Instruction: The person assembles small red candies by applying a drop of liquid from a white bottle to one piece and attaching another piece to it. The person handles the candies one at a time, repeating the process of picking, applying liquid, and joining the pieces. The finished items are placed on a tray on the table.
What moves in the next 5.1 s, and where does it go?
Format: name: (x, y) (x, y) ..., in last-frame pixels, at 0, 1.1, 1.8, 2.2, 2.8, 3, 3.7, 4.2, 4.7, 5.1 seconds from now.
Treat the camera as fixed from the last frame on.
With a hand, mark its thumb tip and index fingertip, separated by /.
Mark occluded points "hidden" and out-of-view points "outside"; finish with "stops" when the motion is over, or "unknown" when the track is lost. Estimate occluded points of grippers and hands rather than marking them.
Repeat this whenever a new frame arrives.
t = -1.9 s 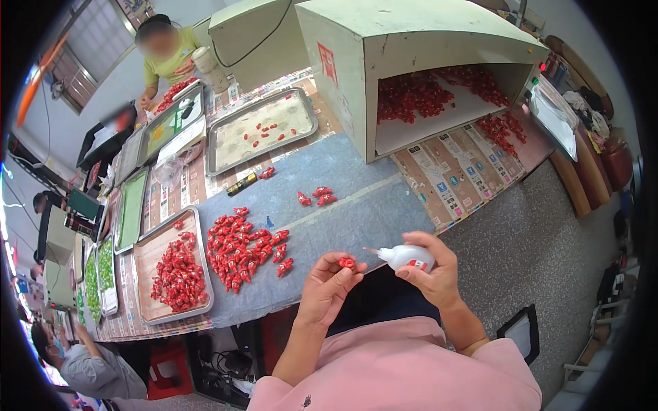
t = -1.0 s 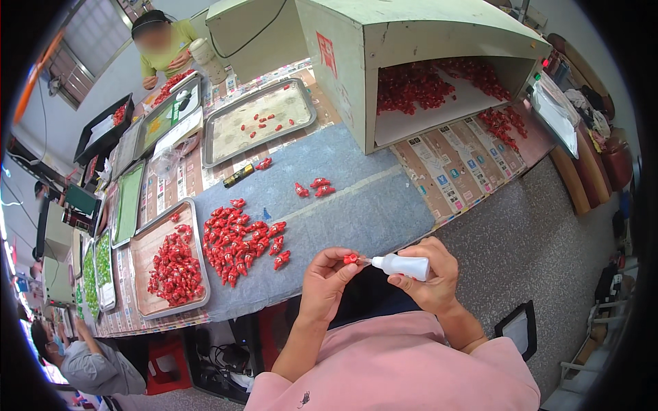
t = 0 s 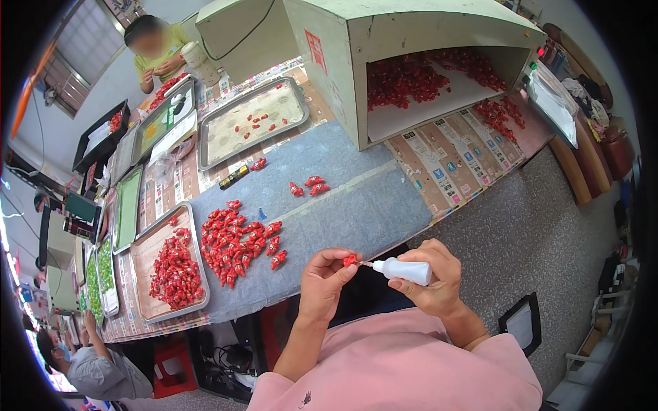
white glue bottle: (405, 270) (406, 263) (372, 200) stops
red candy body: (351, 260) (348, 258) (342, 261) (338, 263) (336, 261) (341, 260) (360, 273) (364, 279) (364, 279) (369, 283)
small red candy piece: hidden hidden hidden hidden hidden hidden (377, 266) (373, 277) (374, 279) (376, 282)
left hand: (353, 268)/(346, 256) (350, 266)/(346, 254) (344, 270)/(334, 257) (339, 272)/(332, 258) (334, 272)/(329, 256) (334, 269)/(333, 256) (355, 282)/(350, 267) (361, 287)/(355, 273) (364, 287)/(357, 275) (365, 291)/(359, 280)
right hand: (390, 283)/(403, 259) (392, 274)/(407, 251) (373, 214)/(379, 187) (418, 133)/(413, 122) (412, 115)/(409, 108) (416, 120)/(414, 114) (385, 270)/(381, 261) (381, 282)/(379, 274) (385, 283)/(382, 277) (388, 284)/(386, 280)

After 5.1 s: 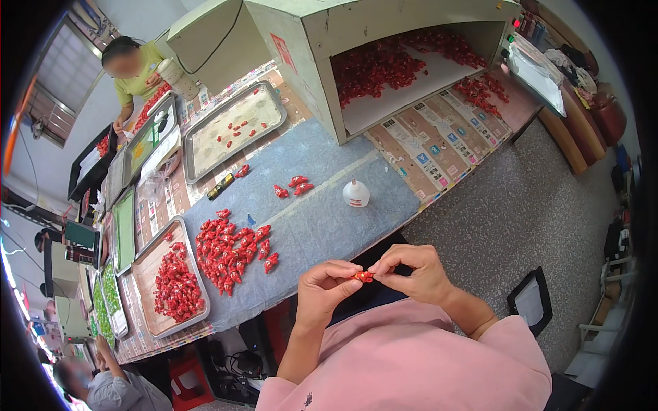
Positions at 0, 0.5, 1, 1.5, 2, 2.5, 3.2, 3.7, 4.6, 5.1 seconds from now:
red candy body: (362, 276) (362, 279) (361, 282) (365, 284) (365, 285) (360, 279) (318, 261) hidden hidden hidden
red candy body: (281, 192) (281, 192) (281, 192) (281, 192) (281, 192) (281, 192) (281, 192) (281, 192) (286, 213) (289, 226)
small red candy piece: (369, 275) (369, 280) (368, 282) (370, 284) (370, 285) (367, 279) (326, 260) hidden hidden hidden
left hand: (360, 285)/(352, 275) (359, 289)/(352, 280) (360, 292)/(353, 283) (363, 294)/(358, 283) (364, 295)/(358, 284) (358, 286)/(352, 275) (314, 268)/(307, 261) (251, 247)/(243, 236) (282, 206)/(280, 202) (290, 233)/(290, 218)
right hand: (381, 276)/(378, 272) (380, 280)/(378, 277) (377, 283)/(375, 275) (377, 285)/(375, 279) (377, 287)/(375, 282) (373, 283)/(370, 274) (381, 273)/(378, 264) (382, 261)/(378, 253) (385, 213)/(383, 192) (349, 213)/(350, 186)

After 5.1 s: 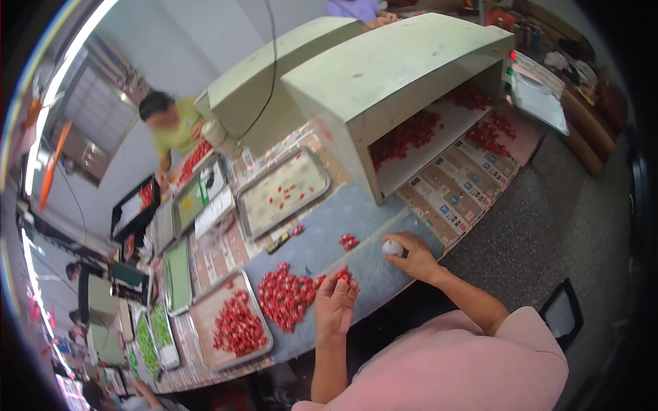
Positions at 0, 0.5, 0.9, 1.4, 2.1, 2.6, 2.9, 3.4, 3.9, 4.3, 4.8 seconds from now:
white glue bottle: (392, 248) (406, 274) (412, 283) (413, 283) (414, 289) (413, 288) (415, 271) (389, 251) stops
red candy body: (342, 276) (354, 295) (366, 292) (370, 293) (372, 295) (373, 296) (368, 296) stops
left hand: (343, 281)/(342, 269) (359, 300)/(354, 287) (370, 299)/(364, 288) (376, 301)/(368, 289) (378, 303)/(368, 292) (379, 303)/(372, 292) (374, 303)/(367, 292) (375, 302)/(366, 290) (371, 304)/(364, 291) (365, 307)/(359, 293) (360, 301)/(362, 290)
right hand: (388, 261)/(388, 239) (401, 294)/(405, 261) (405, 300)/(410, 275) (405, 303)/(410, 276) (407, 305)/(410, 284) (403, 306)/(409, 282) (405, 287)/(413, 265) (391, 262)/(392, 240) (414, 171)/(408, 164) (407, 160)/(404, 155) (412, 228)/(410, 222)

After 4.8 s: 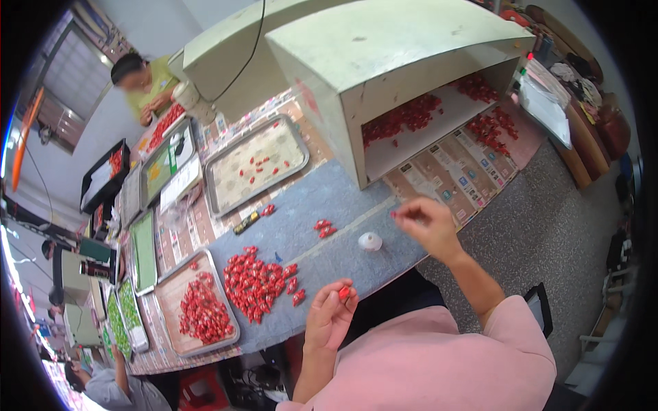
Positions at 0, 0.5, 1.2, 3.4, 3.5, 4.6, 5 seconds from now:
white glue bottle: (370, 241) (370, 241) (370, 241) (370, 241) (370, 241) (382, 265) (382, 274)
red candy body: (344, 293) (358, 297) (361, 301) hidden hidden hidden hidden
red candy body: (327, 232) (327, 232) (327, 232) (327, 232) (327, 232) (329, 280) (336, 281)
small red candy piece: (395, 215) (366, 295) (369, 302) hidden hidden hidden hidden
left hand: (335, 297)/(339, 285) (358, 307)/(352, 290) (363, 309)/(357, 296) (298, 271)/(290, 261) (309, 268)/(302, 256) (338, 286)/(326, 273) (347, 287)/(335, 275)
right hand: (400, 221)/(399, 214) (377, 300)/(373, 292) (380, 303)/(374, 298) (385, 259)/(386, 238) (384, 257)/(385, 235) (382, 274)/(380, 252) (379, 286)/(383, 262)

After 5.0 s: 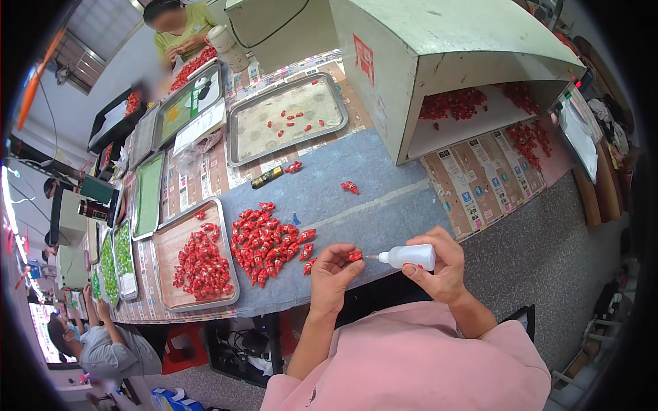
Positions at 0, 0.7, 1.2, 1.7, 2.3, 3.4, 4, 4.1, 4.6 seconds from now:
white glue bottle: (409, 257) (407, 256) (407, 258) (407, 260) (405, 261) (410, 262) (407, 262) (406, 261) (408, 243)
right hand: (403, 269)/(411, 245) (398, 268)/(407, 244) (398, 269)/(408, 245) (399, 272)/(408, 249) (396, 273)/(406, 249) (402, 273)/(412, 251) (400, 274)/(408, 251) (399, 274)/(408, 250) (402, 252)/(410, 233)

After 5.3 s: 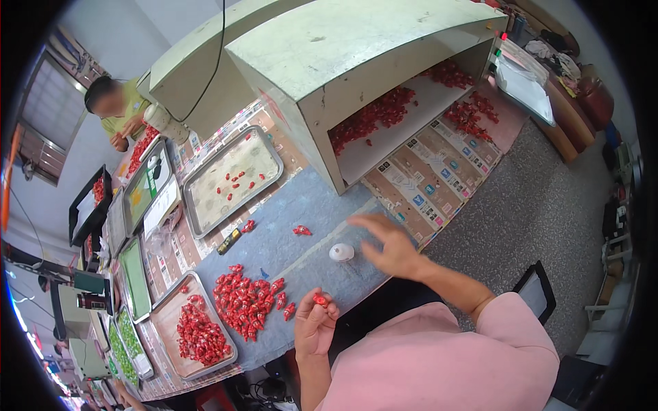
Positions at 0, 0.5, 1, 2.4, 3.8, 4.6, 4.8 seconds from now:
red candy body: (321, 300) (326, 302) (343, 297) (355, 311) (346, 311) stops
small red candy piece: hidden hidden (359, 294) (360, 314) (351, 312) (379, 234) (379, 234)
left hand: (318, 308)/(316, 291) (323, 311)/(320, 295) (341, 306)/(338, 292) (351, 319)/(343, 311) (349, 318)/(339, 308) (342, 315)/(334, 305) (345, 315)/(338, 305)
right hand: (363, 240)/(356, 222) (368, 145)/(366, 139) (367, 289)/(360, 284) (367, 312)/(363, 308) (359, 309)/(358, 306) (369, 186)/(364, 181) (343, 154)/(336, 149)

